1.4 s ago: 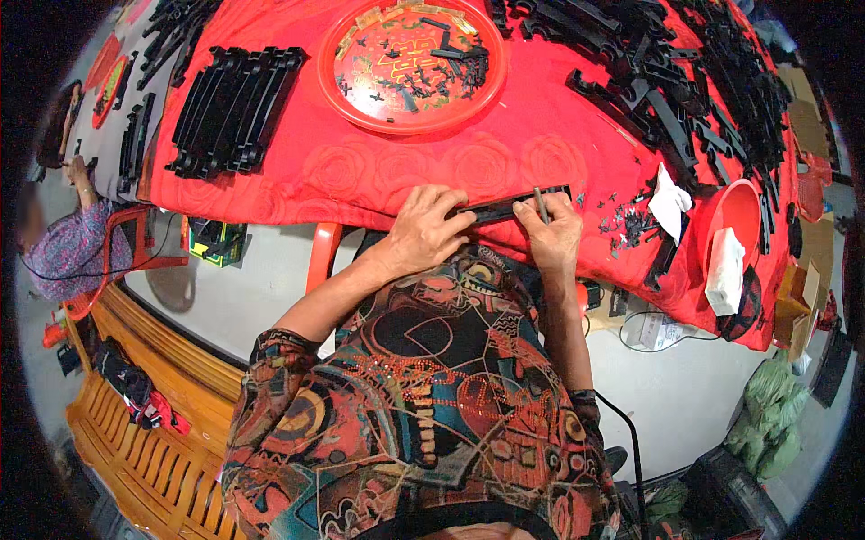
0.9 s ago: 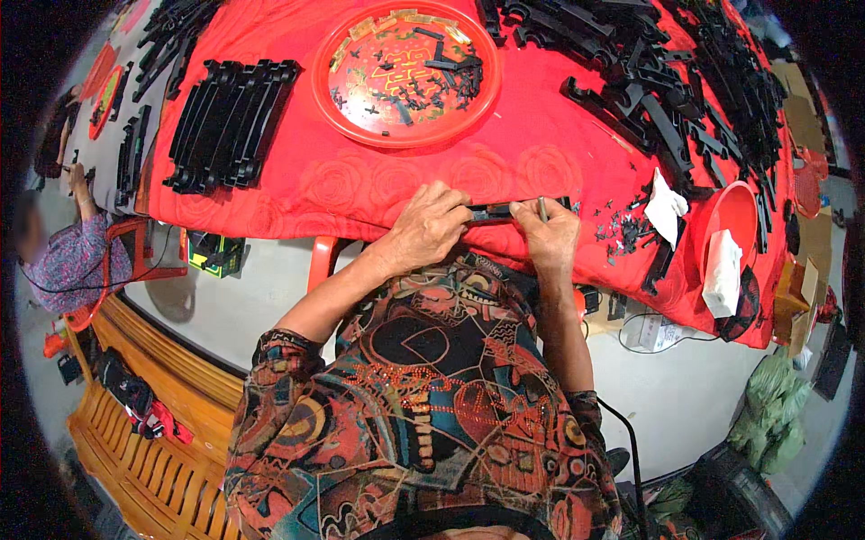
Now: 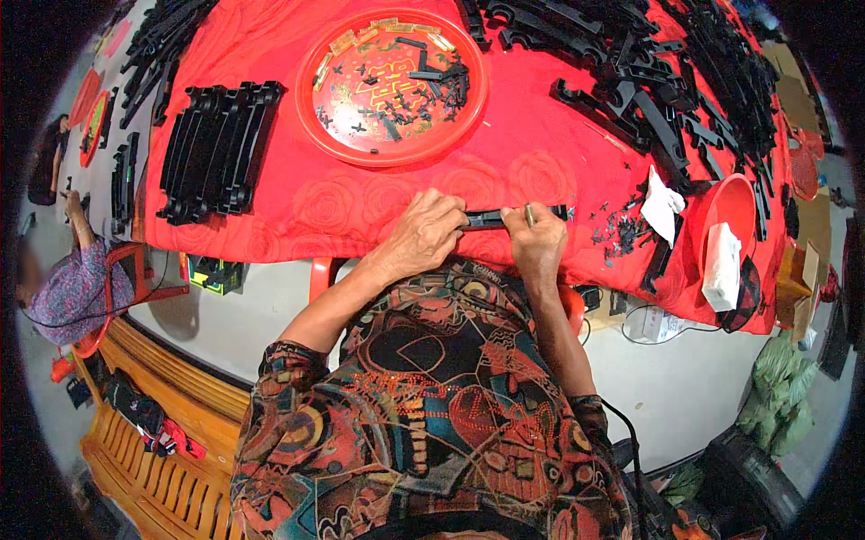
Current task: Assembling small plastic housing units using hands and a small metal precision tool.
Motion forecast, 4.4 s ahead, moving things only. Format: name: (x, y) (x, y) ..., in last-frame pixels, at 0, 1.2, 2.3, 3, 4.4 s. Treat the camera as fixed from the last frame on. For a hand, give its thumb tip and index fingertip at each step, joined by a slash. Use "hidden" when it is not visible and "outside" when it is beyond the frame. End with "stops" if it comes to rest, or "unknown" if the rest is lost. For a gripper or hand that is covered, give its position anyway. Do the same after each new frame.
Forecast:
left hand: (457, 230)/(459, 223) (458, 235)/(480, 219) (464, 242)/(479, 225) (461, 235)/(488, 219) (464, 235)/(495, 219)
right hand: (507, 208)/(518, 226) (502, 215)/(521, 224) (502, 218)/(524, 226) (511, 218)/(522, 225) (527, 214)/(530, 213)

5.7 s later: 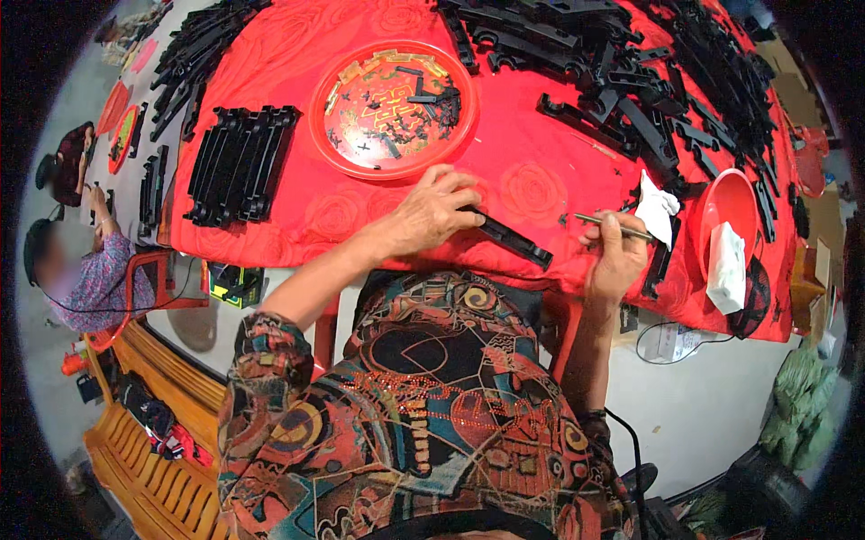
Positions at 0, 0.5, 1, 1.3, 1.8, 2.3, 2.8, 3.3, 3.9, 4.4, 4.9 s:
long black plastic housing: (489, 227) (500, 212) (464, 212) (446, 226) (444, 231) (442, 232) (443, 234) (444, 233) (445, 235) (446, 231) (456, 231)
slim metal precision tool: (612, 227) (604, 233) (572, 233) (534, 224) (502, 233) (496, 235) (494, 238) (497, 237) (496, 239) (497, 238) hidden
left hand: (464, 222)/(481, 217) (523, 231)/(513, 213) (456, 237)/(462, 227) (435, 243)/(450, 227) (437, 242)/(444, 231) (438, 241)/(439, 232) (436, 245)/(437, 236) (436, 244)/(436, 236) (437, 246)/(448, 232) (438, 240)/(442, 227) (449, 242)/(447, 230)
right hand: (607, 216)/(608, 215) (601, 224)/(603, 222) (570, 229)/(576, 222) (530, 225)/(535, 215) (495, 235)/(500, 227) (486, 234)/(492, 231) (488, 238)/(491, 234) (490, 235)/(496, 234) (486, 239)/(491, 236) (488, 235)/(495, 232) (514, 239)/(520, 207)

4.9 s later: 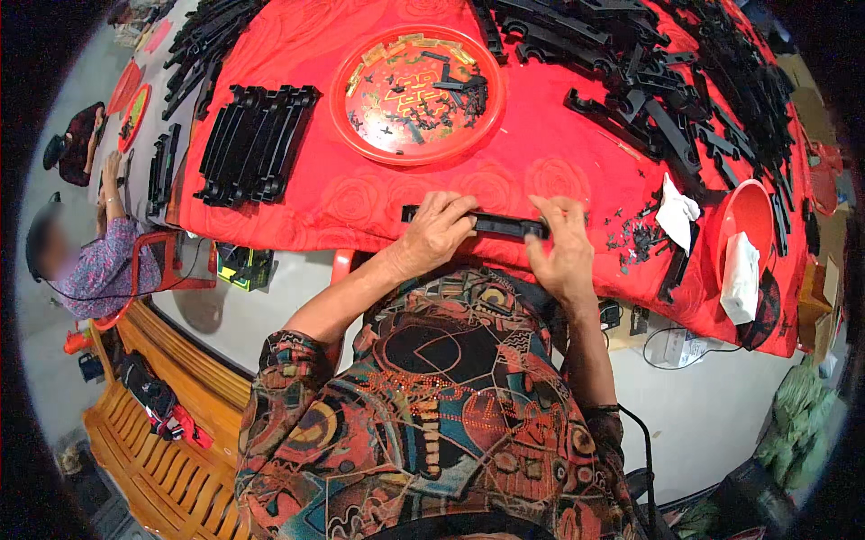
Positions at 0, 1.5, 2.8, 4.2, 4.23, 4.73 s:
long black plastic housing: (476, 223) (507, 210) (475, 207) stops
slim metal precision tool: hidden (576, 243) (528, 197) (510, 203) stops
left hand: (469, 233)/(466, 221) (498, 252)/(498, 219) (453, 220)/(480, 203) (457, 220)/(473, 204) stops
right hand: (535, 234)/(543, 202) (597, 218)/(578, 219) (528, 189)/(529, 190) (509, 199)/(515, 197) stops

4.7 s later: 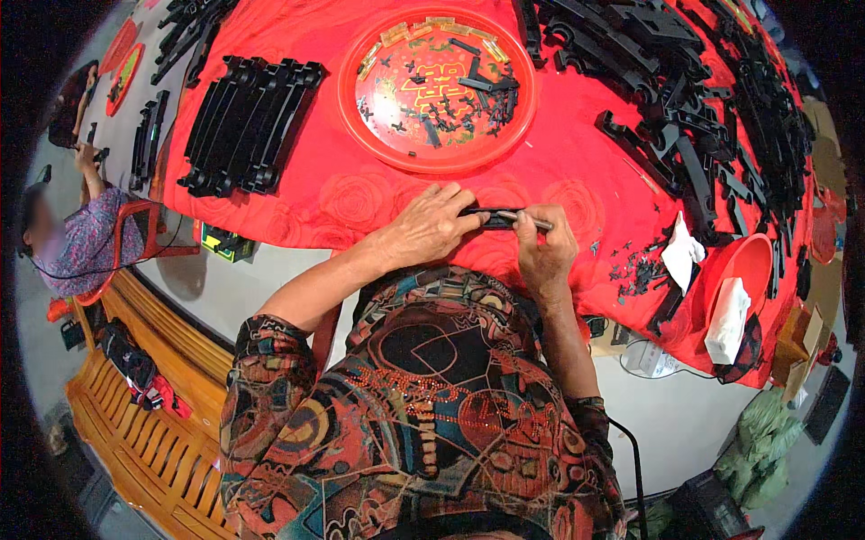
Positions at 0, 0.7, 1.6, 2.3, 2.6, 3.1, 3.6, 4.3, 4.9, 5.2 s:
long black plastic housing: (481, 219) (487, 216) (488, 218) (488, 217) (488, 214) (483, 218) (450, 197) (257, 124) hidden hidden
slim metal precision tool: (526, 220) (543, 219) (546, 217) (546, 217) (535, 212) (528, 221) (597, 243) (550, 242) (552, 257) (537, 266)
left hand: (468, 231)/(482, 217) (471, 229)/(492, 215) (469, 229)/(497, 215) (466, 230)/(486, 213) (466, 228)/(483, 211) (469, 231)/(487, 215) (420, 217)/(431, 199) (265, 149)/(258, 138) (427, 99)/(426, 89) (528, 49)/(514, 33)
right hand: (522, 216)/(530, 216) (538, 212)/(540, 212) (542, 206)/(543, 208) (542, 206)/(544, 208) (535, 204)/(537, 206) (526, 213)/(531, 215) (609, 238)/(604, 237) (561, 229)/(554, 237) (569, 238)/(551, 245) (559, 239)/(541, 250)

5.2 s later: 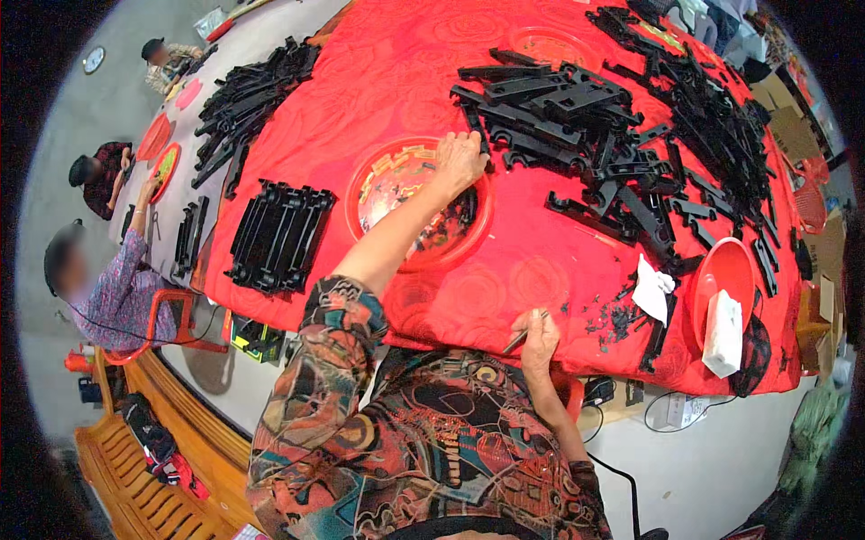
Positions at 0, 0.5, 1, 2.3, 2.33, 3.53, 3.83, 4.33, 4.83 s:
slim metal precision tool: (522, 337) (515, 339) (541, 333) (597, 303) (592, 305) (586, 234) (579, 258) (566, 319) (562, 319)
long black plastic housing: (474, 127) (475, 121) (476, 196) (485, 292) stops
left hand: (485, 159)/(473, 148) (482, 140)/(470, 132) (441, 225)/(438, 220) (461, 304)/(471, 278) (461, 304)/(471, 278) (459, 302)/(464, 277) (448, 279)/(451, 264) (427, 160)/(431, 153) (423, 164)/(426, 156)
right hand: (536, 311)/(523, 324) (524, 314)/(517, 326) (560, 308)/(543, 324) (584, 294)/(589, 294) (579, 299)/(585, 298) (581, 233)/(592, 227) (570, 248)/(574, 251) (557, 312)/(553, 314) (551, 311)/(547, 316)

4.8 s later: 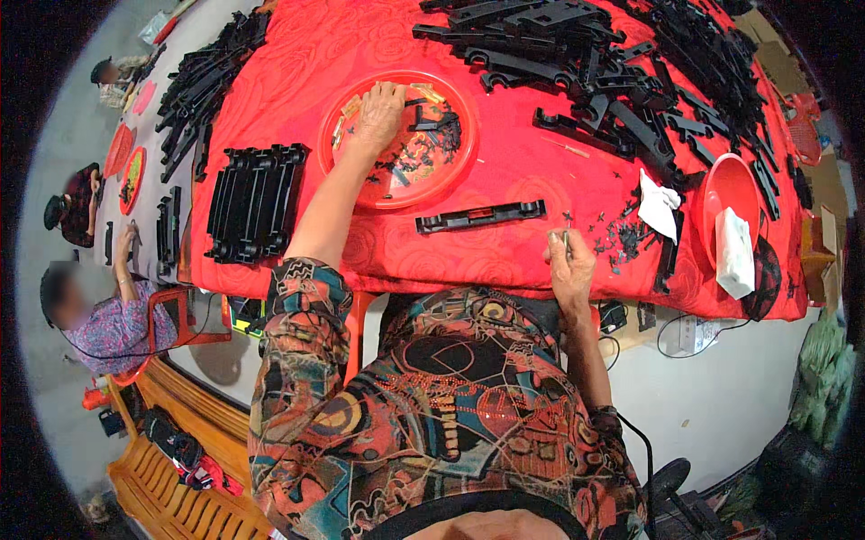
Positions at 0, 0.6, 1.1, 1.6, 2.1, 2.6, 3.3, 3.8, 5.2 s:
slim metal precision tool: (566, 243) (541, 232) (525, 243) (528, 223) (504, 217) (496, 222) hidden hidden (506, 211)
small brass insert: hidden hidden (492, 243) (494, 217) (479, 213) (481, 217) (484, 222) (484, 221) hidden
left hand: (394, 101)/(396, 93) (467, 210)/(466, 204) (480, 248)/(482, 237) (453, 243)/(453, 229) (456, 236)/(456, 223) (464, 233)/(472, 214) (467, 234)/(473, 221) stops
right hand: (553, 235)/(550, 241) (529, 225)/(531, 217) (502, 244)/(504, 240) (512, 219)/(517, 217) (497, 215)/(500, 210) (496, 226)/(498, 212) (500, 240)/(496, 219) (494, 239)/(493, 220) (501, 210)/(502, 208)

